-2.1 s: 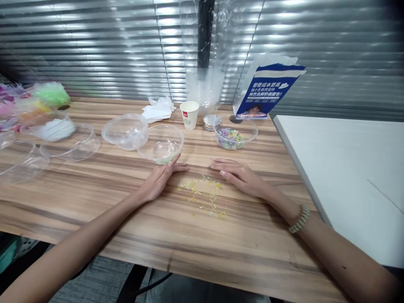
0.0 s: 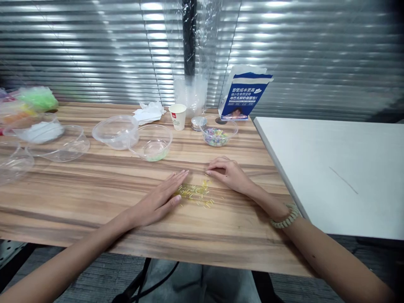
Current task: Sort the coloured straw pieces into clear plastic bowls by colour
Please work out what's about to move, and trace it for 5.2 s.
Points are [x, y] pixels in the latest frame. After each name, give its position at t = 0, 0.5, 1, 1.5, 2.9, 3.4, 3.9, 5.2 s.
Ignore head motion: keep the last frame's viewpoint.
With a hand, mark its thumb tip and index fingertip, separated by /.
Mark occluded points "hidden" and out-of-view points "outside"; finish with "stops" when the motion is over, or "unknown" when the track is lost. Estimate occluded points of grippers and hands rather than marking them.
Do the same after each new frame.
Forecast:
clear plastic bowl with green straw pieces: [151, 143] [151, 143] [151, 143] [151, 143] outside outside stops
clear plastic bowl: [13, 165] [13, 165] [13, 165] [13, 165] hidden hidden outside [183, 148]
left hand: [179, 200]/[188, 177] [188, 156]/[188, 156] [182, 174]/[182, 175] [163, 155]/[161, 147] outside unknown
right hand: [207, 172]/[205, 172] [209, 171]/[207, 174] [207, 175]/[205, 176] [205, 174]/[204, 176] [204, 179]/[201, 182] [202, 174]/[200, 176] [203, 173]/[200, 172] [207, 155]/[200, 148]

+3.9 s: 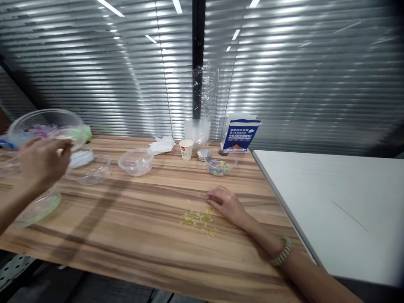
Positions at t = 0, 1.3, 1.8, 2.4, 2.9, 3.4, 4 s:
clear plastic bowl: [48, 131] [192, 176] [191, 180] [193, 177] stops
pile of yellow straw pieces: [198, 221] [198, 221] [198, 221] [199, 220] [192, 220] [193, 217] [189, 214]
left hand: [70, 143]/[71, 144] [190, 202]/[194, 206] [182, 183]/[186, 183] [185, 218]/[188, 216] [183, 226]/[185, 221] [178, 213]/[183, 214] [183, 216]/[186, 222]
right hand: [209, 199]/[206, 199] [212, 182]/[206, 176] [210, 198]/[199, 195] [214, 189]/[205, 184] [194, 224]/[189, 222] [195, 224]/[191, 223] [193, 223]/[193, 228]

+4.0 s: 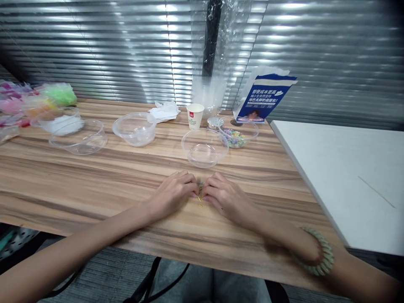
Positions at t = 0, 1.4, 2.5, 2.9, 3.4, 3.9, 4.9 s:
pile of yellow straw pieces: [200, 189] [205, 190] [219, 193] [219, 192] [223, 193] [231, 195] [231, 195]
left hand: [193, 190]/[196, 196] [197, 202]/[204, 204] [201, 190]/[200, 194] [199, 188]/[200, 193] [202, 189]/[205, 194] [204, 190]/[208, 194] [214, 152]/[214, 154]
right hand: [205, 197]/[205, 202] [212, 199]/[206, 201] [229, 183]/[227, 187] [229, 184]/[226, 187] [231, 184]/[228, 186] [242, 181]/[240, 178] [220, 146]/[213, 146]

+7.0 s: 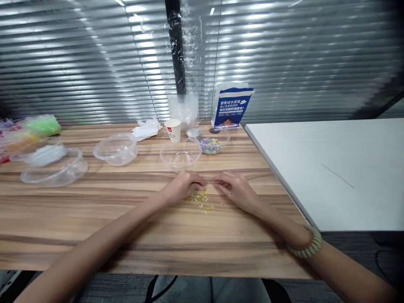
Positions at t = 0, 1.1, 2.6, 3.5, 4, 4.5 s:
left hand: [200, 186]/[206, 190] [197, 172]/[199, 175] [181, 163]/[183, 164] [203, 195]/[207, 197] [197, 195]/[198, 198] [193, 189]/[197, 194]
right hand: [217, 184]/[212, 184] [217, 176]/[212, 175] [208, 198]/[203, 196] [206, 198]/[204, 201] [207, 197]/[206, 202] [207, 193]/[205, 199]

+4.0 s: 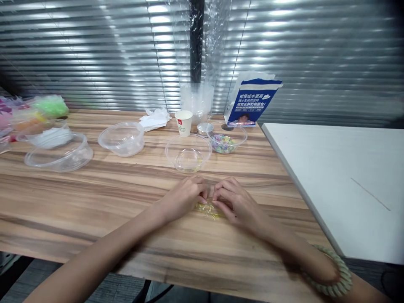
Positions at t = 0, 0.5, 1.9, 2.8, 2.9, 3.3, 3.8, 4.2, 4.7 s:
pile of yellow straw pieces: [208, 208] [208, 209] [199, 206] [199, 206] [199, 206] [199, 206] [213, 210] [209, 208] [202, 204]
left hand: [205, 196]/[206, 201] [200, 190]/[205, 196] [173, 142]/[175, 144] [184, 161]/[192, 154] [188, 166]/[192, 160] [188, 169]/[198, 162] [188, 208]/[199, 199] [207, 195]/[210, 197] [195, 178]/[201, 183]
right hand: [216, 201]/[215, 206] [217, 197]/[214, 203] [207, 151]/[206, 149] [250, 134]/[243, 125] [261, 139]/[255, 133] [230, 159]/[227, 148] [252, 221]/[237, 197] [230, 211]/[227, 209] [230, 205]/[230, 209]

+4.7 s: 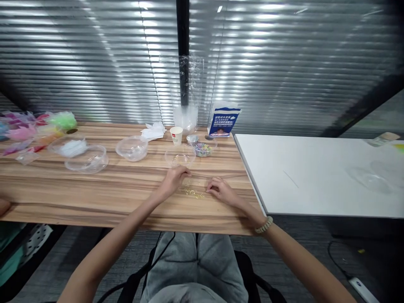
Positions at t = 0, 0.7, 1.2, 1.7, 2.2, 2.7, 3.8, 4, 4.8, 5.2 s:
left hand: [186, 173]/[189, 176] [185, 159]/[180, 162] [187, 188]/[190, 189] [189, 191]/[189, 192] [183, 191]/[187, 190] [184, 191]/[187, 193] [185, 194]/[191, 194] [187, 195]/[192, 196] [180, 187]/[184, 189] [174, 158]/[176, 160]
right hand: [208, 190]/[208, 192] [190, 154]/[189, 157] [180, 156]/[180, 150] [184, 156]/[179, 154] [196, 193]/[194, 194] [194, 194]/[194, 196] [197, 183]/[193, 180] [201, 199]/[198, 197] [200, 184]/[199, 189] [188, 153]/[186, 155]

